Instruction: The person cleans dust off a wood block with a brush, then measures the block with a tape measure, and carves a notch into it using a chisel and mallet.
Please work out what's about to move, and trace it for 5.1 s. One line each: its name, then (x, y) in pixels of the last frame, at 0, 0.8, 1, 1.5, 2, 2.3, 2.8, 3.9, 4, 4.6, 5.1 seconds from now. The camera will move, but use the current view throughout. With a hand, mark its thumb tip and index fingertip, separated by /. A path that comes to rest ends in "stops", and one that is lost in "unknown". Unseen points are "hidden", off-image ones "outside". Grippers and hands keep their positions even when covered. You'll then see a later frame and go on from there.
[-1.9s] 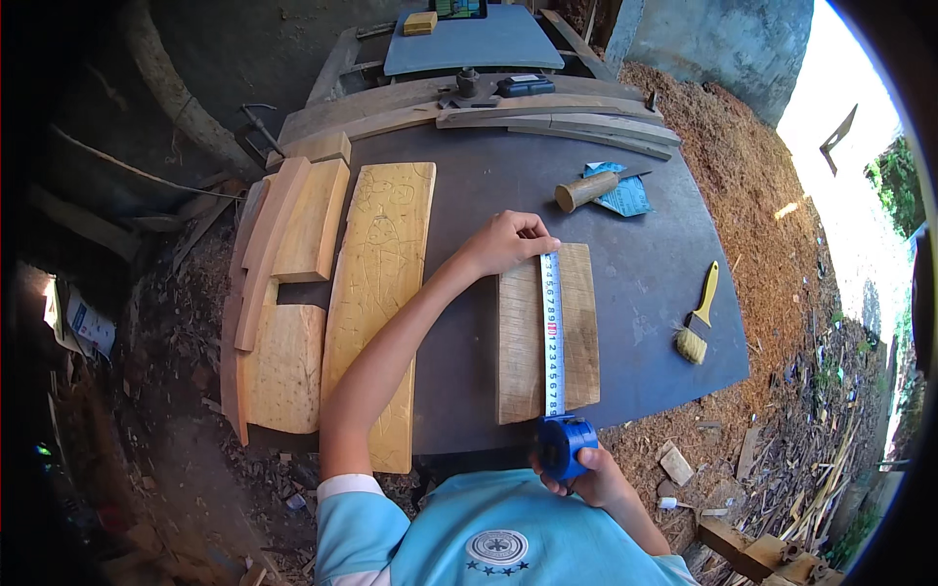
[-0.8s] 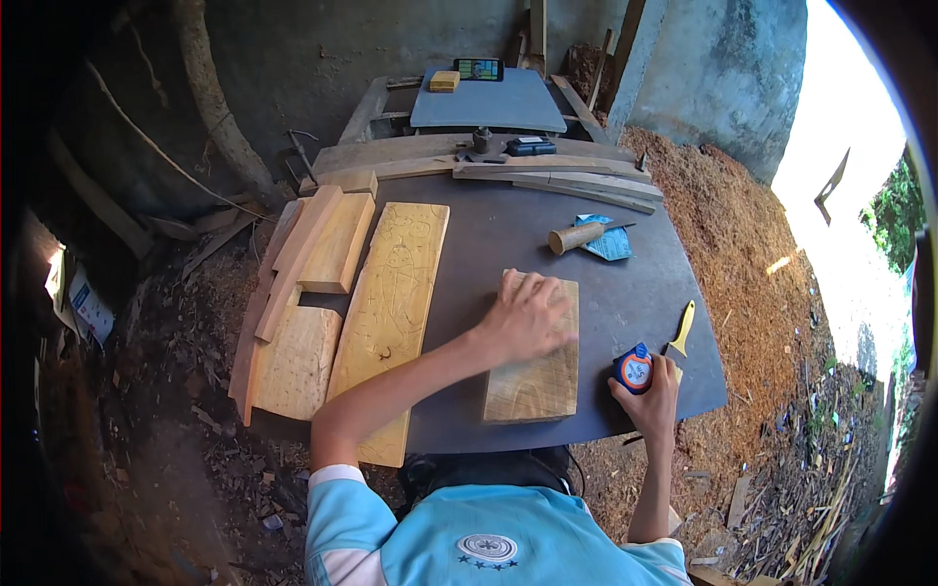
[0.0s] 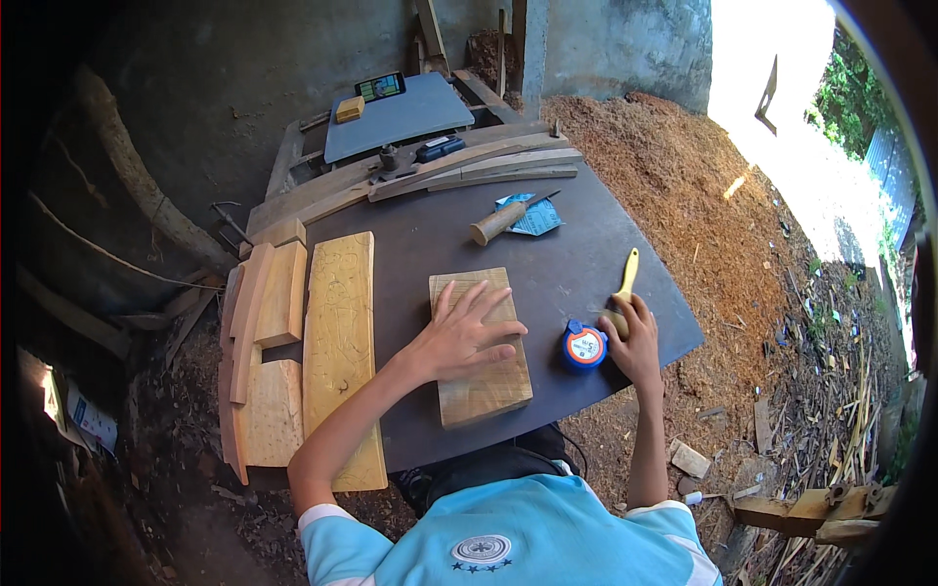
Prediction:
thick brown wood block: (479, 352) (462, 341) (549, 308) (629, 227) (603, 209) (587, 196) stops
yellow-handled paintbrush: (623, 293) (566, 284) stops
narrow notched wood strip: (246, 319) (246, 319) (246, 319) (246, 319) (246, 319) (246, 319) (246, 319) (372, 306) (373, 326) (428, 307) (430, 301)
left hand: (516, 365)/(521, 328) (468, 317)/(468, 296) (423, 306)/(407, 279) (333, 351)/(326, 341) (334, 361)/(327, 354) (349, 364)/(342, 353) (316, 347)/(300, 334) (350, 348)/(339, 328) (374, 359)/(360, 342) (437, 349)/(414, 337) (506, 252)/(479, 230)
right hand: (611, 316)/(621, 299) (496, 368)/(505, 311) (611, 341)/(610, 281) (667, 238)/(662, 235) (650, 210)/(644, 211) (635, 200)/(629, 209) (632, 190)/(628, 193) (559, 221)/(555, 219) (557, 237)/(552, 235) (629, 195)/(627, 197) (625, 196)/(621, 198)

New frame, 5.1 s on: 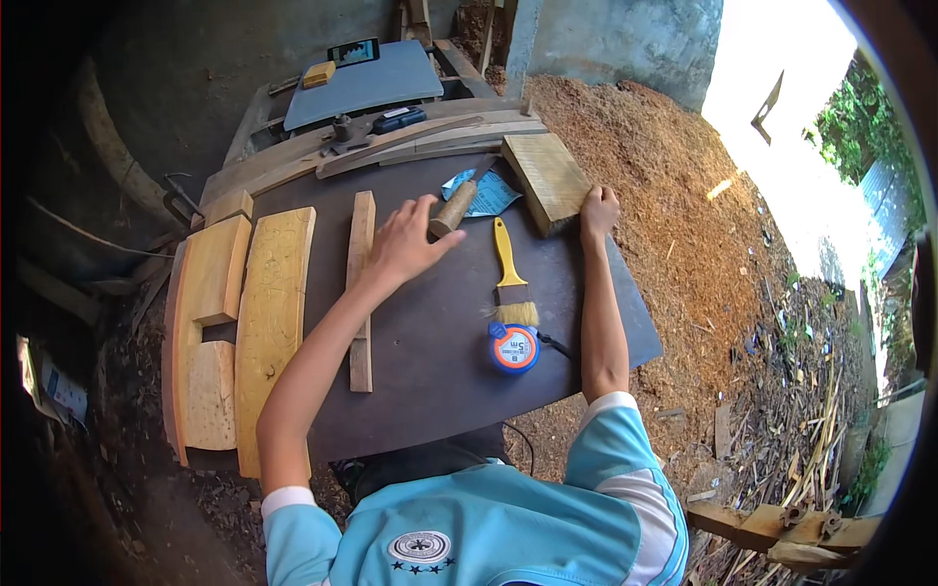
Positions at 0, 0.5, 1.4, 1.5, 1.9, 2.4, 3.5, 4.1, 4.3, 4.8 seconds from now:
wooden-handled chisel: (456, 207) (313, 226) (245, 518) (259, 520) (213, 482) (216, 300) (367, 137) (268, 133) (254, 215) (276, 255)
flat wooden slat mallet: (444, 152) (444, 152) (444, 152) (444, 152) (444, 152) (463, 154) (461, 155) (452, 129) (469, 90) (437, 203)
curved reddish wood piece: (174, 349) (174, 349) (179, 349) (183, 345) (198, 331) (191, 326) stops
left hand: (456, 238)/(430, 211) (318, 231)/(296, 198) (289, 536)/(263, 488) (306, 540)/(275, 496) (257, 512)/(239, 459) (246, 307)/(236, 272) (378, 152)/(382, 138) (309, 87)/(314, 93) (268, 180)/(278, 161) (286, 216)/(304, 224)
right hand: (600, 188)/(596, 189) (608, 186)/(605, 191) (174, 394)/(169, 373) (174, 393)/(178, 374) (198, 371)/(195, 349) (479, 175)/(478, 166) (472, 168)/(455, 150) (464, 138)/(459, 122) (458, 134)/(452, 93) (435, 278)/(422, 219)

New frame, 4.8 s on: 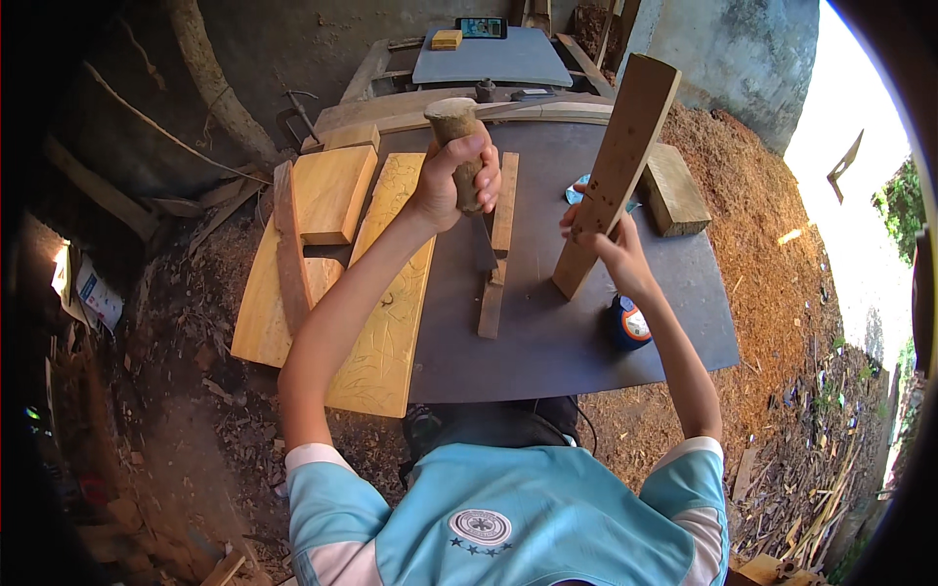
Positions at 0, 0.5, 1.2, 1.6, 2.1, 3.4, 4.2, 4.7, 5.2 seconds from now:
wooden-handled chisel: (465, 173) (506, 183) (517, 186) (517, 185) (528, 185) (500, 186) (433, 177) (484, 179) (507, 183)
flat wooden slat mallet: (616, 173) (605, 173) (698, 146) (783, 127) (630, 157) (588, 160) (572, 267) (583, 273) (829, 121)
left hand: (481, 140)/(485, 156) (528, 169)/(526, 183) (547, 196)/(533, 200) (548, 194)/(532, 199) (545, 203)/(530, 203) (525, 193)/(513, 189) (432, 153)/(438, 156) (505, 175)/(502, 169) (539, 195)/(530, 187)
right hand: (584, 241)/(578, 186) (576, 240)/(574, 201) (712, 232)/(705, 119) (716, 178)/(696, 108) (670, 204)/(656, 127) (627, 214)/(591, 109) (592, 310)/(575, 242) (588, 315)/(572, 246) (802, 129)/(789, 87)

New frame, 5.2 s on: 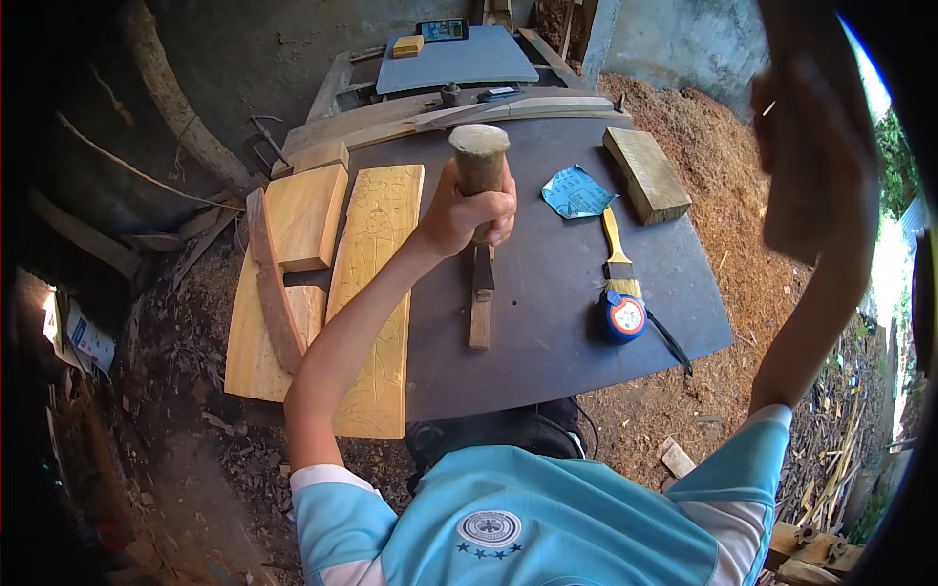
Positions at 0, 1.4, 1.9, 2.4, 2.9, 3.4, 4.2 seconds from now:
flat wooden slat mallet: (809, 95) (650, 106) (594, 144) (769, 114) (836, 131) (847, 102) (544, 276)
left hand: (515, 203)/(505, 194) (513, 203)/(503, 196) (510, 210)/(499, 204) (518, 220)/(508, 211) (512, 215)/(504, 210) (516, 210)/(507, 206) (497, 208)/(491, 193)
right hand: (786, 110)/(768, 65) (668, 114)/(639, 59) (656, 161)/(612, 100) (642, 183)/(589, 98) (734, 81)/(723, 68) (672, 149)/(655, 98) (561, 307)/(537, 247)

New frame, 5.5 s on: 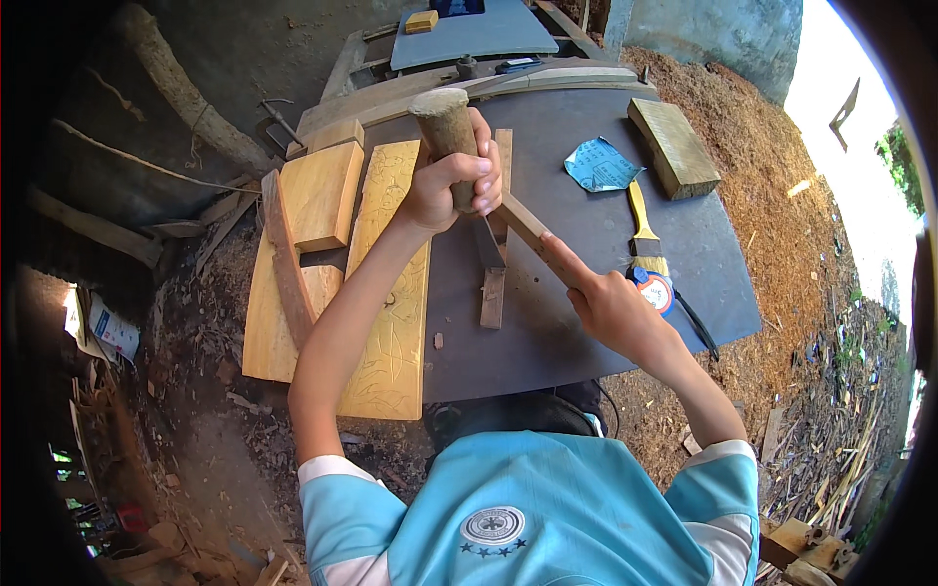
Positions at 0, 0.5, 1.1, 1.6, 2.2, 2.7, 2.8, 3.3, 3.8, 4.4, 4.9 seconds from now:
wooden-handled chisel: (457, 164) (480, 154) (483, 155) (484, 154) (503, 161) (511, 162) (510, 165) (499, 169) (488, 167) (489, 167) (470, 176)
flat wooden slat mallet: (557, 258) (556, 255) (611, 121) (713, 55) (770, 59) (688, 93) (591, 111) (614, 64) (635, 47) hidden (565, 195)
left hand: (481, 163)/(479, 148) (505, 159)/(504, 143) (513, 157)/(505, 142) (515, 165)/(506, 154) (538, 178)/(527, 170) (542, 190)/(533, 185) (537, 188)/(527, 183) (526, 200)/(520, 182) (507, 199)/(504, 179) (514, 199)/(507, 178) (490, 203)/(489, 178)
right hand: (581, 299)/(556, 233) (577, 298)/(553, 235) (639, 200)/(631, 152) (696, 49)/(665, 23) (691, 62)/(663, 22) (630, 137)/(573, 47) (633, 127)/(595, 37) (650, 102)/(620, 25) (623, 134)/(560, 31) (645, 177)/(560, 64) (585, 227)/(562, 165)

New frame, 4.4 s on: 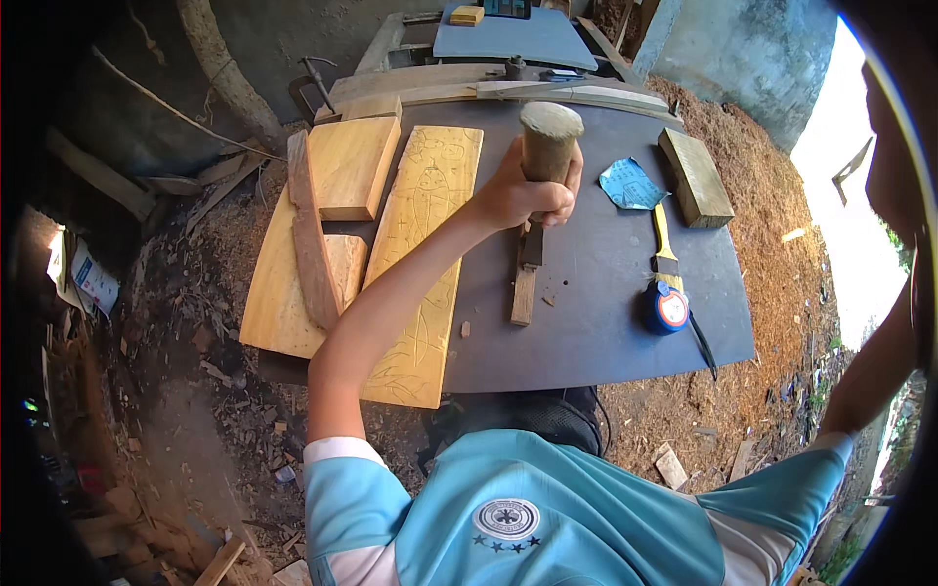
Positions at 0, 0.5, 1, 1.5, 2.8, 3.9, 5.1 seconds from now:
wooden-handled chisel: (544, 167) (524, 172) (522, 152) (481, 159) (527, 163) (539, 182) (541, 170)
flat wooden slat mallet: (890, 161) (596, 206) (569, 234) (563, 229) (567, 234) (846, 151) (852, 127)
left hand: (565, 202)/(559, 181) (541, 202)/(542, 178) (544, 148)/(541, 141) (521, 134)/(512, 144) (554, 144)/(544, 150) (568, 212)/(553, 206) (574, 198)/(559, 190)
right hand: (706, 200)/(663, 93) (611, 238)/(597, 177) (583, 262)/(567, 205) (578, 264)/(566, 209) (578, 264)/(569, 210) (827, 174)/(803, 124) (857, 91)/(823, 79)

